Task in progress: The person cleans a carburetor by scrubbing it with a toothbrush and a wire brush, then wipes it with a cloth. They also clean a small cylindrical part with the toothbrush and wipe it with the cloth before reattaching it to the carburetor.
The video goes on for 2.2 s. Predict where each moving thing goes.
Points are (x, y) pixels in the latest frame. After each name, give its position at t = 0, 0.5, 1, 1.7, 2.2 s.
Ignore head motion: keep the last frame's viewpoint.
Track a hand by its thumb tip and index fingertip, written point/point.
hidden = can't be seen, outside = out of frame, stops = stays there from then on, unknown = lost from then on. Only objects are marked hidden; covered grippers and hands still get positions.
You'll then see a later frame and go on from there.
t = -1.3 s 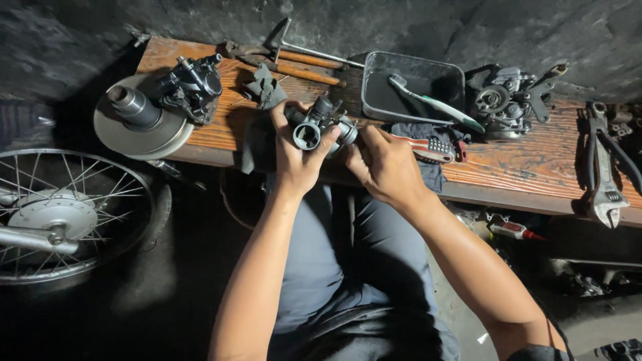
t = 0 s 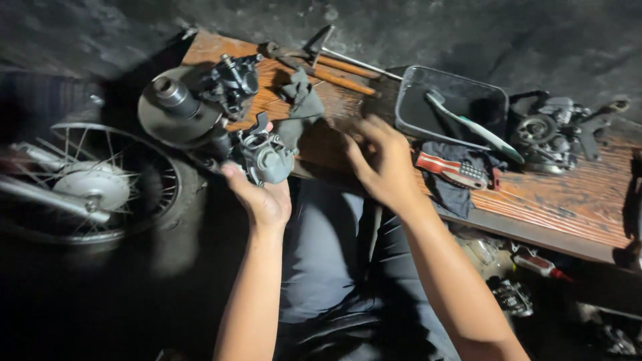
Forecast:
silver metal carburetor: (261, 155) (249, 149) (281, 133) (376, 128) (391, 137)
grey cloth rag: (301, 102) (294, 86) (341, 84) (425, 145) (468, 144)
left hand: (221, 164)/(237, 125) (215, 158)/(233, 127) (243, 140)/(270, 112) (359, 122)/(353, 117) (369, 125)/(372, 114)
right hand: (348, 141)/(345, 132) (315, 70)/(314, 53) (361, 74)/(379, 69) (406, 138)/(417, 124) (448, 131)/(463, 120)

